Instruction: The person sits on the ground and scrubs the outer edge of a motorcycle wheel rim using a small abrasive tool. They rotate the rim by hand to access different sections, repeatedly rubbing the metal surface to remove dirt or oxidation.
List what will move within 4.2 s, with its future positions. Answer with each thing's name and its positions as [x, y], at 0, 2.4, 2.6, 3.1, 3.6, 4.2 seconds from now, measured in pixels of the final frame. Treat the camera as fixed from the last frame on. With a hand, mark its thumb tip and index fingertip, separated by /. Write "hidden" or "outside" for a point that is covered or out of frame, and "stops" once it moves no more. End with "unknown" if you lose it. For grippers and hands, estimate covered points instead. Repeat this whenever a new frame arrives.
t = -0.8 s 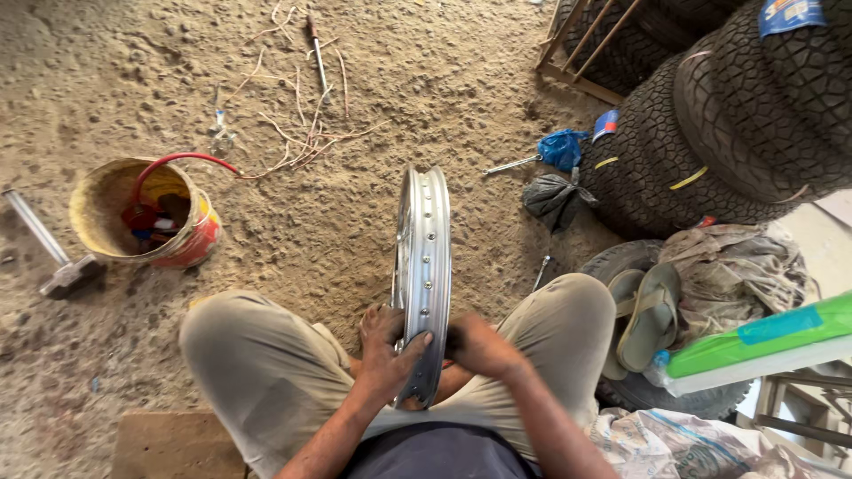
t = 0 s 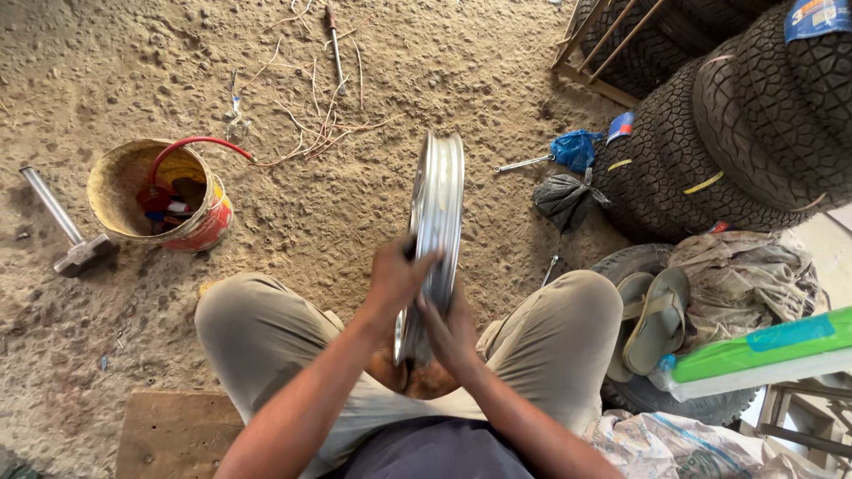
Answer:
chrome spoked motorcycle wheel rim: [431, 247] [444, 192] stops
red oil can with flexible spout: [154, 196] hidden [200, 173] [211, 211] [375, 197] [369, 148]
left hand: [437, 252]/[432, 251] [180, 315]/[165, 319] [184, 300]/[167, 302] [232, 159]/[221, 159] [398, 106]/[420, 103] [370, 150]/[390, 137]

